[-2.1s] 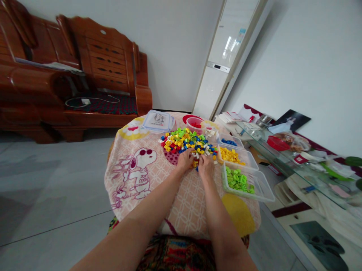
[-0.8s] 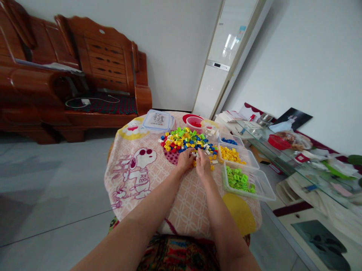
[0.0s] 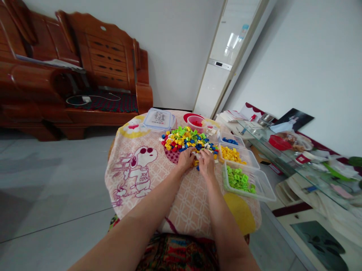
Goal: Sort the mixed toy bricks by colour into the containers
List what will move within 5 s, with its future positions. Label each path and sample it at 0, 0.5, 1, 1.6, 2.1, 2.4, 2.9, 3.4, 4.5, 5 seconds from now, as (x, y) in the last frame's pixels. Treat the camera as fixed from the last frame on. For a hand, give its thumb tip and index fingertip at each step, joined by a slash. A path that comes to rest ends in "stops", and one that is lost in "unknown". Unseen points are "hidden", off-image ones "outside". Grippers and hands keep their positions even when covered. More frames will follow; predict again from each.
right hand: (200, 156)/(198, 151) (234, 167)/(233, 162) (211, 170)/(206, 166) (200, 171)/(195, 167) (211, 172)/(207, 164) (215, 166)/(213, 161) (213, 169)/(209, 169) (207, 174)/(205, 172) (204, 172)/(202, 169) (204, 172)/(202, 169)

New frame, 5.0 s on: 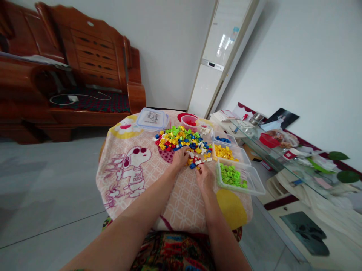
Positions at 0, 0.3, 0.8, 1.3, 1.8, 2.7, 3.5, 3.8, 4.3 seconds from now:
left hand: (187, 154)/(190, 148) (186, 154)/(190, 148) (186, 154)/(189, 149) (186, 154)/(189, 149) (186, 154)/(191, 150) (189, 153)/(192, 154) (187, 161)/(193, 159) (198, 151)/(200, 149) (205, 145)/(205, 144)
right hand: (198, 170)/(196, 168) (200, 168)/(199, 166) (221, 166)/(221, 161) (223, 173)/(221, 166) (211, 160)/(207, 159) (204, 156)/(200, 153) (204, 157)/(200, 153) (204, 157)/(200, 153) (205, 161)/(201, 165)

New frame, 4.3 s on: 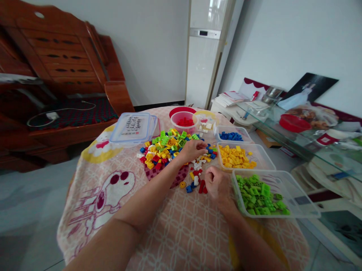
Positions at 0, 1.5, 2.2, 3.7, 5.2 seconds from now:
left hand: (207, 150)/(207, 147) (191, 173)/(189, 173) (218, 152)/(220, 151) (217, 150)/(220, 143) (195, 141)/(199, 139)
right hand: (210, 174)/(206, 179) (211, 172)/(207, 174) (211, 171)/(207, 173) (212, 171)/(206, 170) (206, 150)/(203, 140)

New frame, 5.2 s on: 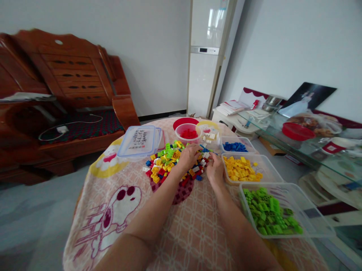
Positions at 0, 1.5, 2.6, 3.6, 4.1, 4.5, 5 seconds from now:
left hand: (200, 153)/(204, 151) (192, 149)/(196, 147) (202, 158)/(206, 151) (194, 154)/(199, 148) stops
right hand: (211, 161)/(207, 152) (213, 162)/(209, 155) (206, 156)/(206, 152) (215, 147)/(212, 146) (214, 162)/(211, 164) (216, 161)/(214, 163) (222, 152)/(217, 152)

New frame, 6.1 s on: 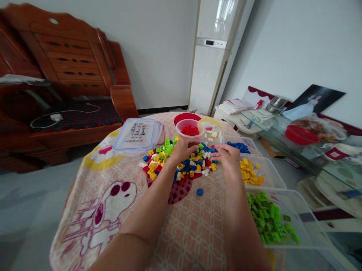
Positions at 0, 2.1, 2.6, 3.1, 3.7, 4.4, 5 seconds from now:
right hand: (218, 148)/(213, 147) (217, 151)/(213, 147) (206, 155)/(206, 158) (209, 154)/(206, 157) (213, 152)/(209, 153) (211, 163)/(207, 165) (210, 149)/(210, 150)

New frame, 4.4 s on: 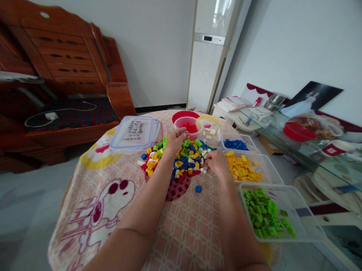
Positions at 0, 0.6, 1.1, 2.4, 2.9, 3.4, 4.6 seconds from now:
left hand: (187, 135)/(187, 130) (202, 149)/(203, 144) (203, 149)/(203, 146) (187, 137)/(186, 133) stops
right hand: (209, 161)/(205, 163) (208, 147)/(208, 147) (206, 146)/(205, 145) (209, 148)/(207, 148) (212, 142)/(211, 136) (208, 151)/(203, 149) (207, 146)/(203, 144)

